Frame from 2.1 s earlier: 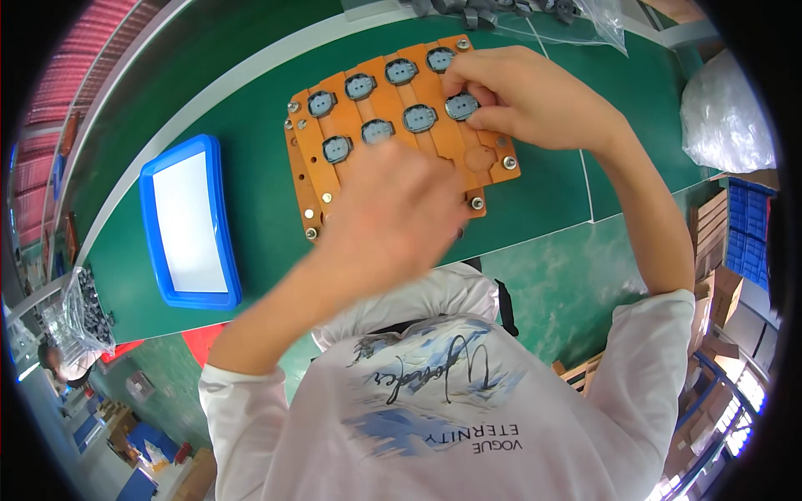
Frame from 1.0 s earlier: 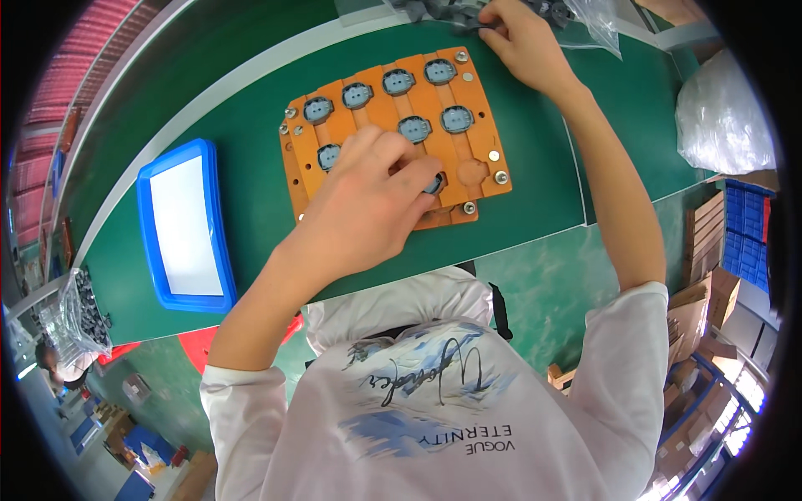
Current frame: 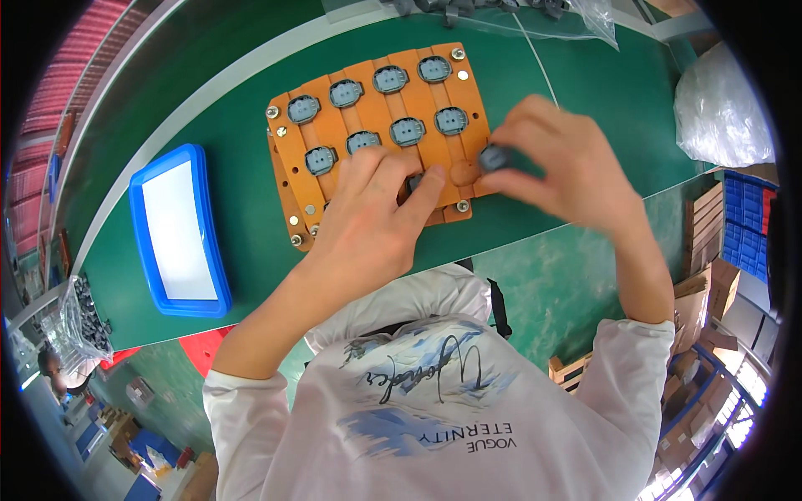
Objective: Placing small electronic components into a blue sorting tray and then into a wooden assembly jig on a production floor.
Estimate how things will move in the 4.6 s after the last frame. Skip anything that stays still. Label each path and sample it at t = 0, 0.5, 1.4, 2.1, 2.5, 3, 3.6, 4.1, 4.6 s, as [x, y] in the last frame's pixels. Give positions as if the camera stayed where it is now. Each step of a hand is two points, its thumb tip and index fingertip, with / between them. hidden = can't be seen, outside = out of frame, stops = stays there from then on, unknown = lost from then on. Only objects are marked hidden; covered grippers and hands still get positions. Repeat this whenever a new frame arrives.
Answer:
orange wooden assembly jig: [385, 139] [385, 139] [385, 139] [388, 137] [386, 146] [196, 41] [187, 31] [187, 31] [186, 53]
gray plastic component: [451, 120] [451, 120] [451, 120] [451, 120] [451, 120] [230, 6] hidden hidden hidden
gray plastic component: [415, 185] [429, 186] [424, 190] [415, 188] [422, 192] [211, 52] hidden hidden hidden
gray plastic component: [496, 159] [464, 172] [448, 178] [458, 182] [458, 182] [225, 30] hidden hidden hidden
handful of gray components: hidden hidden hidden hidden hidden hidden outside [491, 18] [485, 26]
left hand: [409, 211]/[436, 175] [414, 205]/[432, 178] [419, 201]/[421, 184] [406, 208]/[407, 175] [418, 214]/[418, 182] [306, 251]/[285, 222] [425, 53]/[425, 17] [172, 32]/[176, 21] [151, 63]/[153, 54]
right hand: [498, 171]/[504, 135] [469, 197]/[481, 163] [469, 188]/[475, 178] [476, 104]/[467, 114] [471, 105]/[464, 120] outside [467, 8]/outside [477, 31]/[486, 18] [473, 32]/[485, 14]

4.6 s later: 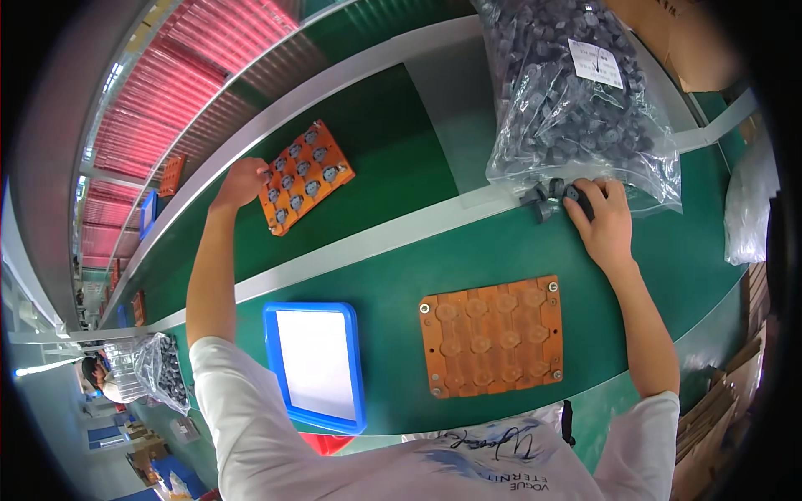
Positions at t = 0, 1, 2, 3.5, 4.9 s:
orange wooden assembly jig: [302, 175] [275, 322] stops
handful of gray components: [579, 198] [586, 184] [498, 345] [515, 371] [515, 371]
gray plastic component: hidden hidden hidden [481, 348] [460, 353]
left hand: [267, 178]/[267, 167] [365, 244]/[369, 215] [463, 323]/[464, 298] [438, 336]/[442, 318] [468, 364]/[458, 348]
right hand: [570, 205]/[578, 185] [542, 203]/[563, 161] [502, 341]/[497, 310] [479, 316]/[475, 292] [486, 313]/[486, 309]

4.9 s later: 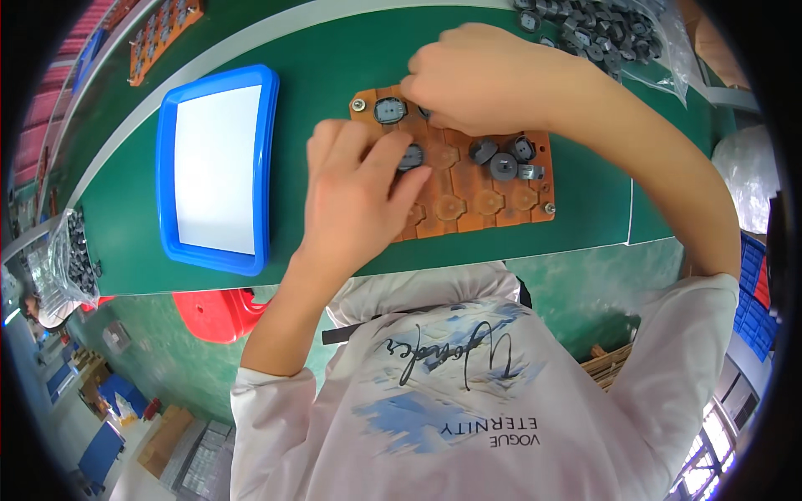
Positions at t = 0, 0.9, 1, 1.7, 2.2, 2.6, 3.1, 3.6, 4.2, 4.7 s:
handful of gray components: [506, 159] [506, 159] [506, 159] [524, 163] hidden hidden hidden hidden hidden hidden
gray plastic component: hidden hidden hidden [519, 113] [519, 113] [519, 113] [519, 113] [519, 113] [519, 113] [494, 101]
left hand: [417, 179]/[409, 145] [404, 183]/[412, 148] [403, 183]/[410, 147] [444, 177]/[462, 161] [437, 170]/[462, 139] [437, 167]/[455, 135] [445, 171]/[456, 147] [439, 171]/[449, 143] [453, 157]/[450, 131] [475, 109]/[489, 89]
right hand: [453, 108]/[454, 101] [463, 100]/[459, 84] [469, 108]/[466, 88] [504, 183]/[501, 152] [478, 230]/[464, 190] [470, 226]/[466, 190] [465, 227]/[456, 200] [479, 235]/[471, 208] [504, 116]/[524, 87] [539, 118]/[522, 83]

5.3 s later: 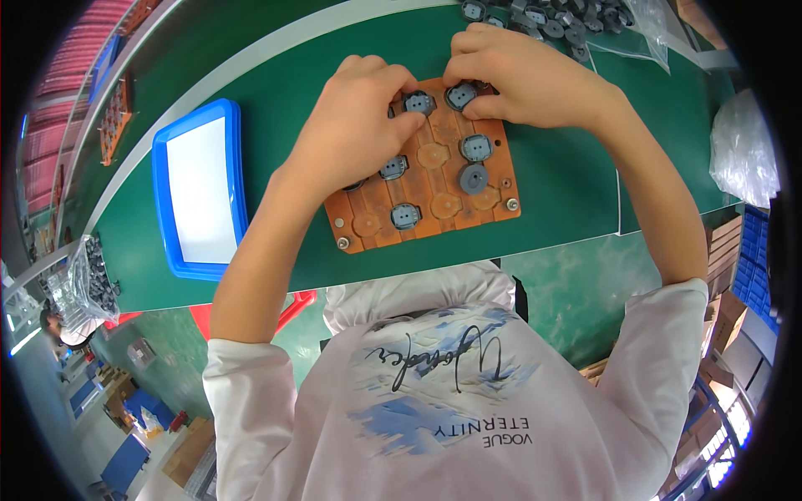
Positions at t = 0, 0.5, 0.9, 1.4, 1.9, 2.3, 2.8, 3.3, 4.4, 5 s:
gray plastic component: [419, 104] [422, 104] [424, 105] [448, 96] stops
gray plastic component: [461, 95] [453, 97] [462, 96] [488, 88] stops
gray plastic component: [475, 148] [475, 148] [475, 148] [489, 139] [485, 152] [480, 145] [493, 145] [507, 129] stops
gray plastic component: [474, 179] [474, 179] [474, 179] [431, 143] [451, 194] [442, 148] [453, 157] [455, 147] [465, 134] [465, 134]
gray plastic component: hidden hidden hidden [478, 41] [478, 41] [478, 41] [478, 41] [478, 41] [486, 30] [404, 211]
gray plastic component: hidden hidden hidden [544, 91] [544, 91] [544, 91] [544, 91] hidden [578, 87] [603, 69]
gray plastic component: hidden hidden hidden [560, 88] [560, 88] [560, 88] [560, 88] [560, 88] [593, 101] [601, 85]
left hand: [410, 119]/[408, 94] [415, 116]/[415, 97] [433, 127]/[428, 102] [434, 158]/[431, 132] [440, 202]/[445, 187] [442, 164]/[440, 141] [437, 176]/[446, 153] [446, 163]/[446, 143] [494, 39]/[479, 21] [400, 227]/[409, 200]
right hand: [470, 111]/[464, 85] [466, 113]/[452, 82] [476, 111]/[466, 82] [495, 161]/[490, 131] [496, 167]/[490, 127] [494, 161]/[476, 130] [491, 157]/[479, 127] [501, 149]/[500, 117] [565, 99]/[568, 65] [598, 64]/[590, 38]

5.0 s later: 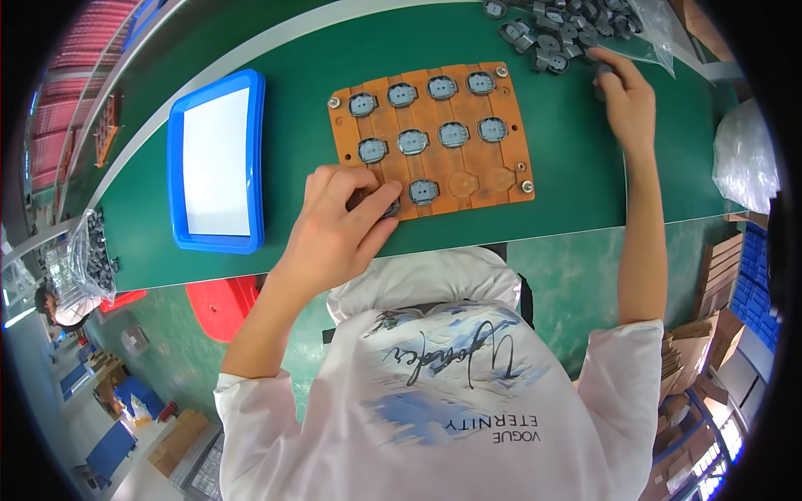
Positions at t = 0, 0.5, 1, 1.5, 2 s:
gray plastic component: [603, 75] [512, 125] [471, 178] [482, 173] [461, 182]
gray plastic component: [600, 91] [577, 113] [545, 142] [506, 177] [491, 176]
left hand: [384, 222]/[393, 195] [379, 220]/[383, 190] [379, 217]/[384, 188] [407, 214]/[416, 167] [452, 199]/[462, 177]
right hand: [597, 70]/[591, 44] [530, 127]/[505, 104] [471, 199]/[455, 162] [509, 199]/[496, 157] [490, 193]/[497, 168]

